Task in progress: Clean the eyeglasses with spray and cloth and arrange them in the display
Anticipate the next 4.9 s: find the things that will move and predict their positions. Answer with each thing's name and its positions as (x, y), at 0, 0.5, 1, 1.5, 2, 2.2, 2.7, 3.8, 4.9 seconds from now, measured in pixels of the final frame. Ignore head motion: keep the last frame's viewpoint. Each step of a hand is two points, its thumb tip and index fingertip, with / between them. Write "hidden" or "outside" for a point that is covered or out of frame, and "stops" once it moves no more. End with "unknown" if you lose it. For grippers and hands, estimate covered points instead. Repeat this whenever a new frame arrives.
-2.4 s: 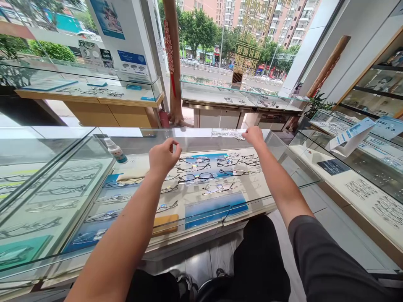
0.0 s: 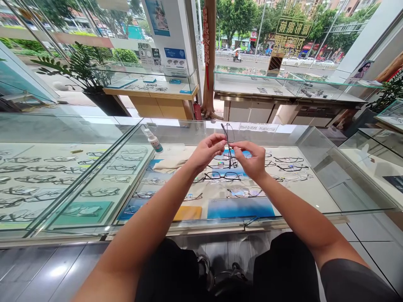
thin metal-frame eyeglasses: (229, 146) (229, 147) (231, 148) (230, 148) (228, 145) (224, 146) (226, 139) (238, 135) (260, 128)
small spray bottle: (154, 141) (154, 141) (154, 141) (154, 141) (154, 141) (154, 141) (154, 141) (154, 141) (139, 125)
left hand: (227, 143)/(226, 140) (230, 145)/(226, 147) (231, 147)/(225, 149) (230, 147)/(225, 150) (219, 147)/(214, 150) (211, 150)/(204, 151) (211, 141)/(211, 136) (231, 159)/(235, 155) (139, 129)/(137, 115)
right hand: (236, 148)/(229, 148) (234, 146)/(235, 145) (233, 148)/(234, 149) (233, 148)/(234, 149) (237, 146)/(241, 147) (238, 148)/(242, 150) (239, 145)/(243, 147) (239, 141)/(243, 143) (263, 126)/(265, 127)

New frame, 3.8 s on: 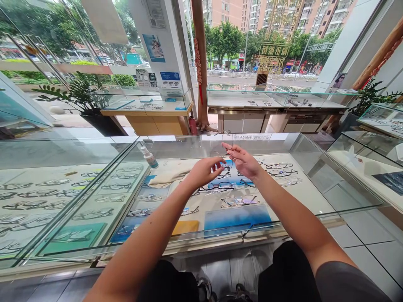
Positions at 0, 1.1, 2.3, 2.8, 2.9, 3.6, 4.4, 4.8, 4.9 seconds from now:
thin metal-frame eyeglasses: (227, 147) (247, 139) (245, 139) (238, 141) (237, 142) (223, 155) (228, 150) stops
small spray bottle: (149, 157) (134, 145) (192, 147) (184, 151) (185, 151) (205, 159) hidden hidden hidden
left hand: (224, 169)/(227, 166) (136, 148)/(134, 135) (199, 144)/(200, 138) (174, 132)/(190, 158) (174, 132)/(191, 159) (209, 147)/(208, 165) (218, 155)/(210, 171) (224, 161)/(212, 174) (221, 158)/(213, 172)
right hand: (228, 152)/(232, 154) (249, 137)/(251, 138) (248, 138)/(249, 139) (241, 142)/(243, 145) (240, 142)/(242, 147) (224, 157)/(226, 158) (229, 152)/(230, 154) stops

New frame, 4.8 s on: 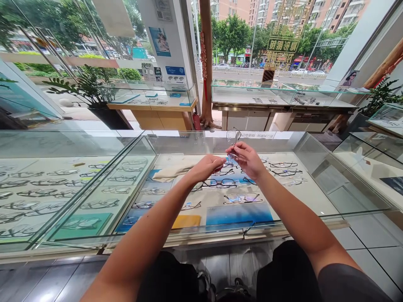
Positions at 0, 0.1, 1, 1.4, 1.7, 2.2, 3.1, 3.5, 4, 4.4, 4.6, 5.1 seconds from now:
thin metal-frame eyeglasses: (233, 146) (233, 146) (241, 141) (241, 140) (242, 140) (242, 140) (242, 140) (241, 140) (237, 143) (229, 148) stops
beige cleaning cloth: (169, 174) (169, 174) (169, 174) (169, 174) (169, 174) (174, 168) (177, 148) (179, 151) (195, 158) (212, 153) (218, 151) (220, 156)
left hand: (228, 158)/(215, 171) (225, 155)/(216, 168) (172, 150)/(166, 144) (175, 152)/(166, 146) (180, 154)/(173, 151) (182, 160)/(180, 156) (187, 145)/(182, 141) (183, 132)/(185, 134) (195, 129)/(196, 138) (204, 134)/(204, 139) (210, 137)/(209, 142) (217, 142)/(217, 148)
right hand: (234, 147)/(235, 149) (234, 147)/(235, 149) (244, 140)/(245, 141) (245, 139)/(246, 141) (245, 139)/(245, 141) (245, 139)/(245, 141) (244, 139)/(245, 141) (244, 140)/(245, 142) (241, 143)/(241, 146) (232, 150)/(232, 153) (230, 151)/(230, 154) (229, 151)/(229, 154)

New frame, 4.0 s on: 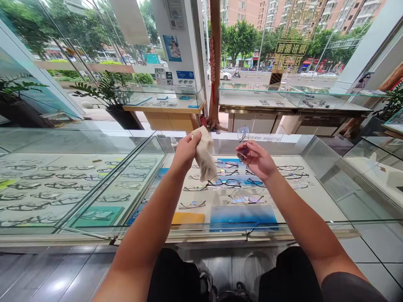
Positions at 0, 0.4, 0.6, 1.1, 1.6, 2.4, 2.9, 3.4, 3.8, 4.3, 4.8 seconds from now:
thin metal-frame eyeglasses: (243, 143) (235, 148) (233, 150) (233, 151) (232, 150) (246, 143) (232, 151) stops
beige cleaning cloth: (205, 154) (221, 149) (227, 148) (229, 153) (229, 151) (239, 162) (226, 153) (226, 151) (227, 152) (231, 156) (230, 157)
left hand: (203, 130)/(203, 138) (212, 134)/(211, 140) (217, 137)/(216, 142) (223, 142)/(223, 148) (228, 147)/(218, 146) (239, 156)/(229, 156) (224, 143)/(216, 145) (228, 147)/(218, 148) (232, 150)/(218, 147) (234, 152)/(228, 143) (228, 150)/(231, 139)
right hand: (247, 144)/(247, 147) (238, 150)/(238, 153) (236, 151)/(236, 155) (234, 152)/(235, 155) (237, 150)/(236, 154) (245, 143)/(246, 146) (235, 151)/(235, 156) (230, 157)/(230, 163) (230, 157)/(230, 162) (232, 155)/(232, 160) (233, 154)/(233, 159)

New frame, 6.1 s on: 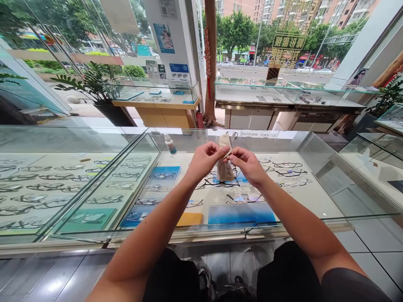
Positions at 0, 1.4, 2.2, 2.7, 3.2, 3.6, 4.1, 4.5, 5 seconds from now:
thin metal-frame eyeglasses: (229, 151) (225, 153) (226, 152) (226, 152) (232, 149) (233, 143) (235, 147) (247, 138) (240, 144)
beige cleaning cloth: (225, 158) (226, 149) (226, 150) (226, 148) (224, 151) (221, 149) (222, 149) (228, 154) (227, 155)
left hand: (230, 148)/(220, 155) (229, 148)/(224, 146) (229, 147)/(225, 148) (230, 149)/(225, 146) (212, 134)/(220, 135) (210, 133)/(218, 127) (215, 139)/(221, 130) (217, 137)/(224, 130) (213, 132)/(220, 124)
right hand: (229, 156)/(228, 160) (223, 160)/(222, 160) (223, 160)/(222, 160) (225, 160)/(225, 159) (233, 150)/(232, 155) (231, 155)/(229, 158) (230, 155)/(229, 160) (245, 140)/(245, 145) (240, 142)/(241, 146)

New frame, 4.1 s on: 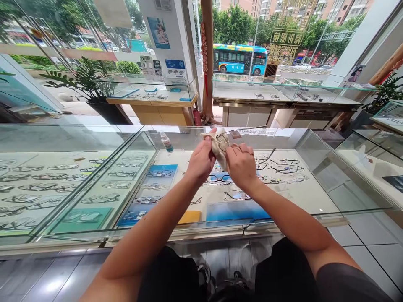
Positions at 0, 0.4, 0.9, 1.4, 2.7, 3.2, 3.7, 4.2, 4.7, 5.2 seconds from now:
thin metal-frame eyeglasses: (232, 144) (243, 135) (237, 142) (236, 142) (243, 139) (240, 141) (238, 140) (233, 141) stops
beige cleaning cloth: (219, 147) (224, 152) (224, 152) (223, 152) (227, 157) (228, 158) (236, 166) (230, 163) (227, 163) (231, 164)
left hand: (211, 136)/(218, 127) (214, 134)/(220, 127) (209, 129)/(216, 122) (205, 129)/(220, 132) (224, 146)/(229, 148) (233, 151)/(235, 147) (240, 157)/(236, 150) (236, 151)/(238, 149) (234, 150)/(234, 154) (233, 152)/(235, 158)
right hand: (227, 153)/(226, 157) (242, 137)/(242, 142) (237, 140)/(237, 143) (237, 140)/(237, 143) (245, 136)/(245, 139) (239, 139)/(239, 143) (236, 142)/(235, 146) (234, 144)/(233, 145) stops

